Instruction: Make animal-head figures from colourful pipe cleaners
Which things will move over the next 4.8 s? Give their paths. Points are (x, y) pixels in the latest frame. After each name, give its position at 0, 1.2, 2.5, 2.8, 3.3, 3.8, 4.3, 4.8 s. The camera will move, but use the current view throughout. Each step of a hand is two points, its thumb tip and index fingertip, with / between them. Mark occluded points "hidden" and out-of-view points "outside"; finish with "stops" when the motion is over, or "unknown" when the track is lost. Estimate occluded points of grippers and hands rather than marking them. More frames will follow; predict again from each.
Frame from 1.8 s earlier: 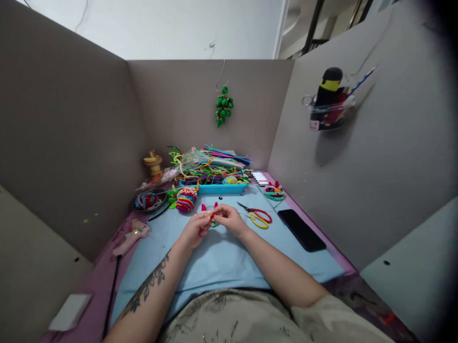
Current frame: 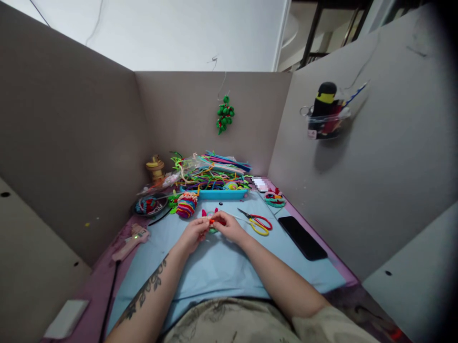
red pipe cleaner: (212, 223) (213, 223) (221, 238) (222, 237) (222, 237) (221, 235) (219, 231) (220, 231)

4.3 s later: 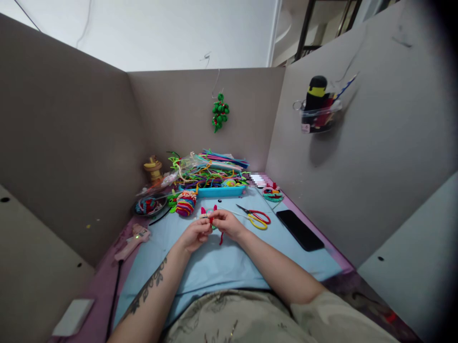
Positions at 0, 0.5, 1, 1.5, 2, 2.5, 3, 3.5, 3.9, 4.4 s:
red pipe cleaner: (218, 227) (218, 227) (213, 220) stops

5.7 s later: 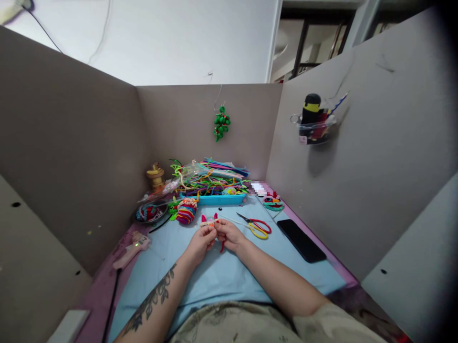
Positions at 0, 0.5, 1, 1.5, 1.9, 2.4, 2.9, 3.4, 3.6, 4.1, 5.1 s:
red pipe cleaner: (218, 232) (217, 230) (214, 225) (214, 223) (212, 226) (211, 223) (210, 225) (212, 226) (213, 228) (211, 227) (222, 226)
left hand: (218, 230)/(215, 236) (219, 232)/(217, 236) (215, 229)/(211, 233) (217, 229)/(215, 233) (216, 229)/(218, 235) (213, 228)/(211, 229) (211, 228)/(208, 232) (212, 228)/(211, 223) (212, 228)/(213, 226) (210, 228)/(208, 222) (212, 229)/(210, 222)

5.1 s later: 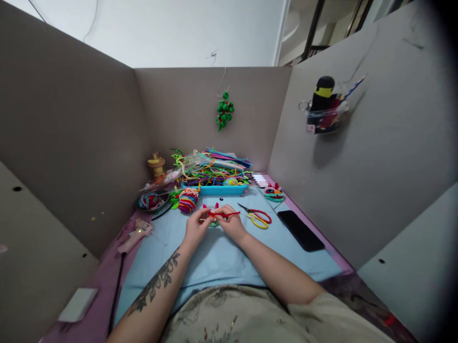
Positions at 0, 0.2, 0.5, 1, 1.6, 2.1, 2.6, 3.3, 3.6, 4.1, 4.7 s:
red pipe cleaner: (223, 215) (222, 216) (222, 216) (215, 206) (221, 219) (218, 211) (221, 216) (217, 208) (219, 212) (219, 216) (216, 209)

